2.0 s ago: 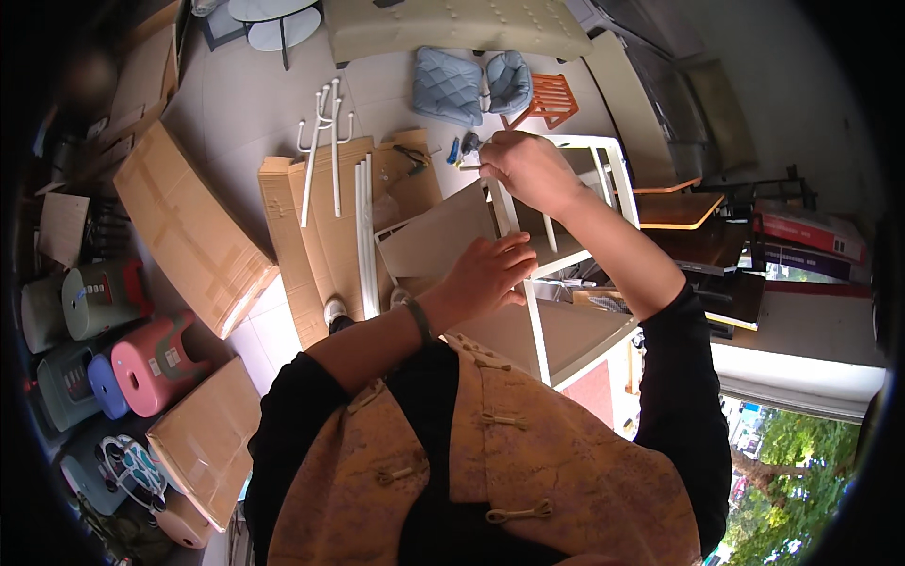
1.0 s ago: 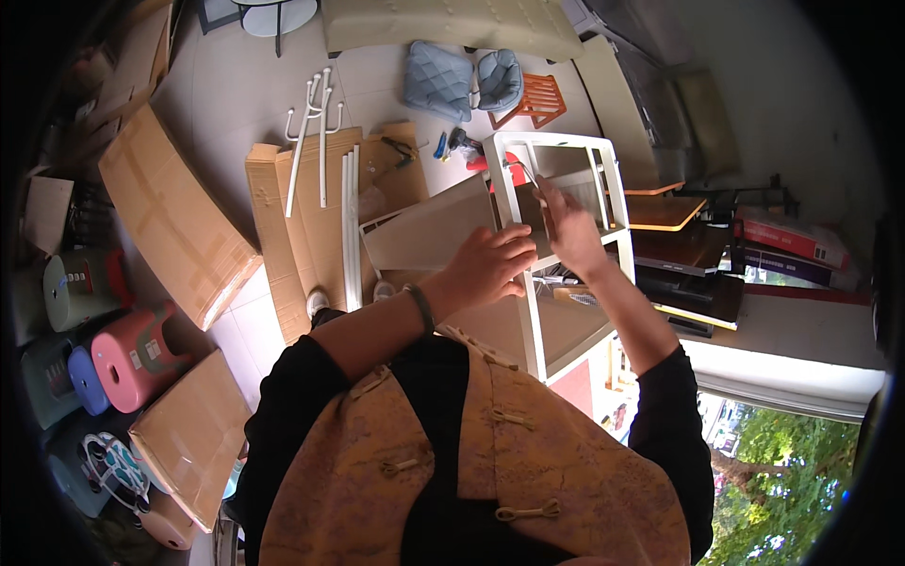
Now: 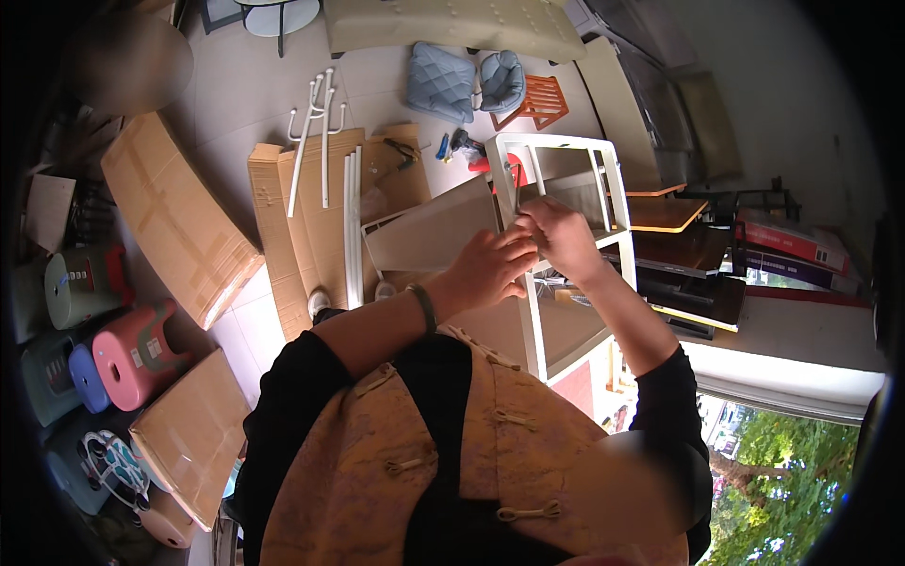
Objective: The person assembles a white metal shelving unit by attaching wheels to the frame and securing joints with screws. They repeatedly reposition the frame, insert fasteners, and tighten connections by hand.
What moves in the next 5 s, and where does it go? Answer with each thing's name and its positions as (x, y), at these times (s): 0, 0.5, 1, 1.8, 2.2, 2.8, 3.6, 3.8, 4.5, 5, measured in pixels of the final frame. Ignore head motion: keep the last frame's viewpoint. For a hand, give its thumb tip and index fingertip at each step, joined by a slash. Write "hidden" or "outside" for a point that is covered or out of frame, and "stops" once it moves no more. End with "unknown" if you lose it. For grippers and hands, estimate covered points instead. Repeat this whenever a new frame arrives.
white metal shelving unit: (518, 259) (518, 261) (517, 261) (518, 260) (519, 261) (518, 256) (516, 259) (515, 257) (522, 256) (536, 257)
metal hex key: (518, 187) (523, 155) (508, 159) (480, 166) (485, 151) (515, 167) (528, 175) (532, 185) (479, 133) (471, 147)
left hand: (518, 297)/(535, 260) (519, 296)/(534, 260) (518, 296)/(534, 259) (517, 294)/(534, 258) (516, 295)/(534, 261) (517, 298)/(533, 265) (518, 295)/(534, 264) (515, 297)/(533, 265) (516, 292)/(532, 261) (495, 140)/(476, 151)
right hand: (525, 216)/(526, 211) (526, 135)/(535, 138) (507, 186)/(502, 180) (515, 175)/(495, 165) (519, 159)/(493, 153) (518, 171)/(527, 154) (543, 191)/(525, 168) (540, 200)/(522, 165) (479, 145)/(511, 165) (517, 197)/(516, 213)

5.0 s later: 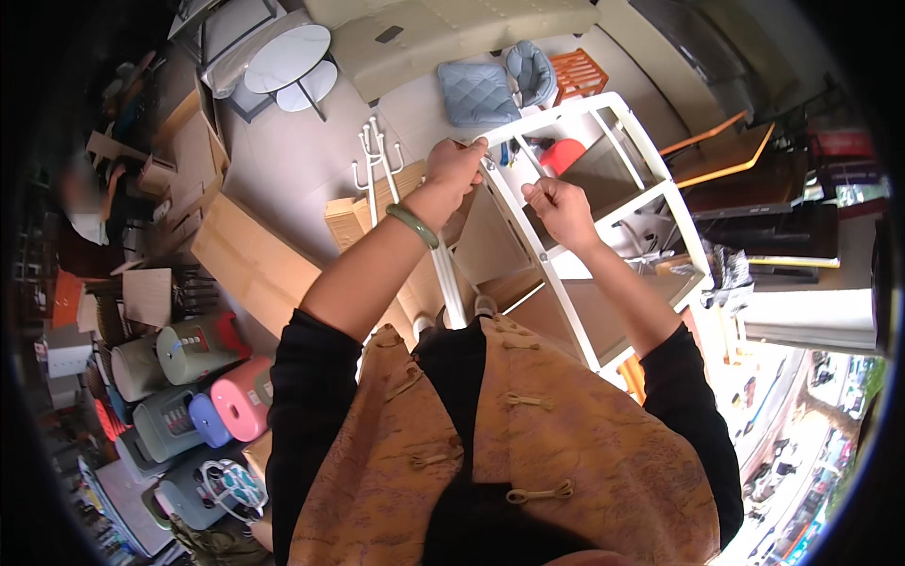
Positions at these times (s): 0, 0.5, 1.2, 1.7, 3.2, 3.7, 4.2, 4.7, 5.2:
white metal shelving unit: (568, 238) (578, 241) (579, 239) (557, 232) (535, 253) (536, 252) (538, 247) (541, 244) (536, 253)
metal hex key: (478, 153) (454, 151) (467, 153) (477, 155) hidden hidden (493, 144) (512, 151) (516, 164)
left hand: (487, 140)/(475, 157) (485, 157)/(475, 171) (478, 155)/(468, 163) (484, 170)/(472, 171) (567, 278)/(562, 246) stops
right hand: (526, 185)/(536, 201) (525, 198)/(534, 213) (522, 202)/(529, 212) (492, 165)/(481, 145) (503, 171)/(523, 171) (495, 190)/(517, 162) (499, 148)/(471, 127) (515, 153)/(509, 130) (511, 171)/(518, 161)

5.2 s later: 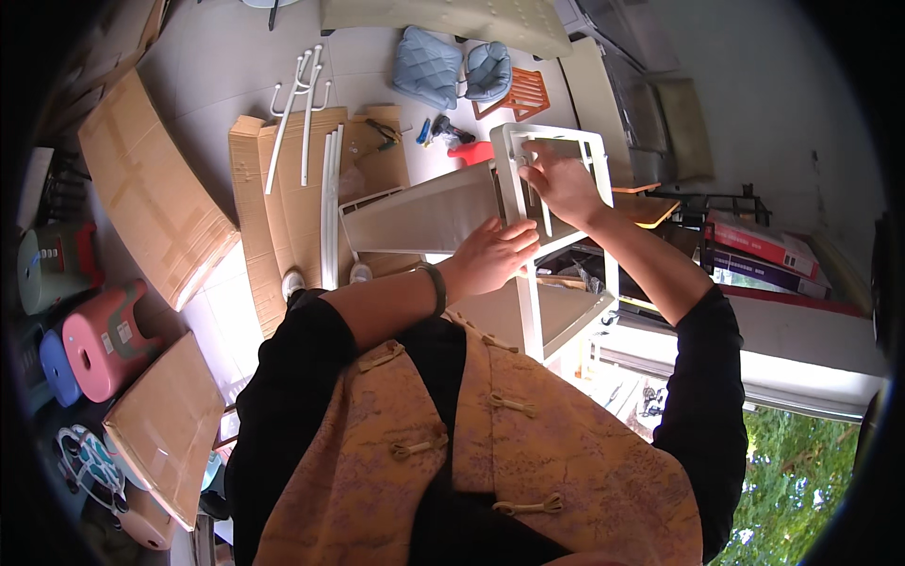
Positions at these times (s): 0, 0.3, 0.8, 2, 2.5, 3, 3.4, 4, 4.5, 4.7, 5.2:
white metal shelving unit: (502, 243) (502, 242) (509, 242) (516, 241) (498, 245) (501, 241) (506, 242) (498, 242) (499, 244) (515, 238) (543, 238)
metal hex key: (527, 161) (528, 180) hidden hidden hidden (520, 165) (519, 187) (503, 154) (488, 127) (486, 131) (496, 78)
left hand: (521, 274)/(529, 246) (523, 273)/(530, 246) (518, 273)/(532, 246) (512, 277)/(530, 250) (521, 275)/(527, 248) (522, 275)/(530, 248) (515, 281)/(530, 250) (523, 269)/(535, 245) (519, 269)/(532, 247) (513, 269)/(528, 249) (496, 264)/(518, 240)
right hand: (523, 165)/(527, 159) (540, 196)/(522, 158) (487, 142)/(514, 148) (511, 160)/(525, 180) (514, 159)/(529, 175) (510, 185)/(518, 156) (522, 201)/(518, 157) (485, 146)/(526, 161) (487, 133)/(512, 153) (504, 149)/(506, 144) (514, 118)/(518, 102)

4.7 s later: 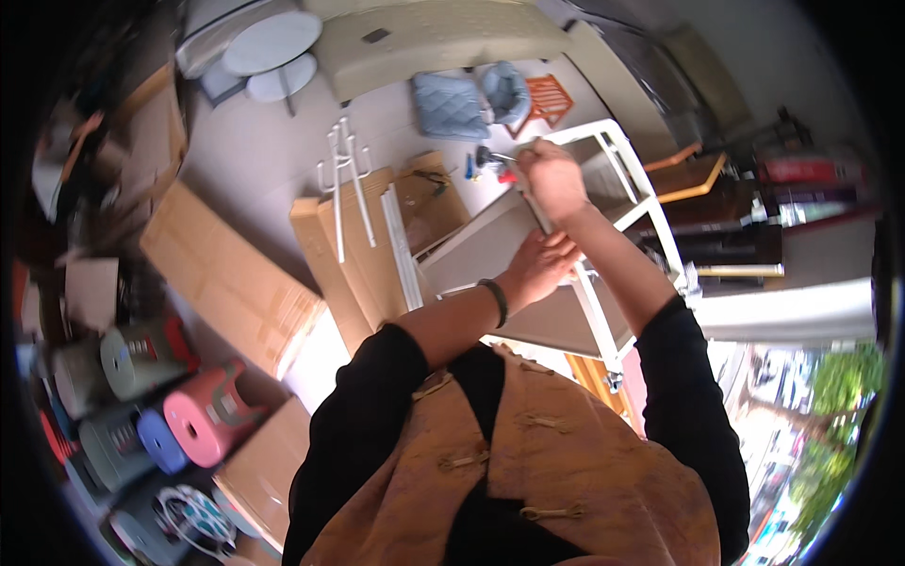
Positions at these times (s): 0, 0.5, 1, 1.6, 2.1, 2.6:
white metal shelving unit: (563, 246) (590, 238) (613, 271) (553, 258) (580, 249) (629, 247)
metal hex key: (505, 158) (486, 114) (682, 304) (677, 357) (684, 233) (643, 185)
left hand: (570, 274)/(578, 253) (554, 274)/(567, 246) (550, 222)/(520, 223) (540, 203)/(496, 199) (547, 216)/(522, 224) (640, 246)/(622, 234)
right hand: (526, 169)/(526, 164) (517, 142)/(515, 127) (691, 294)/(688, 285) (684, 358)/(681, 348) (685, 238)/(683, 235) (647, 183)/(641, 181)

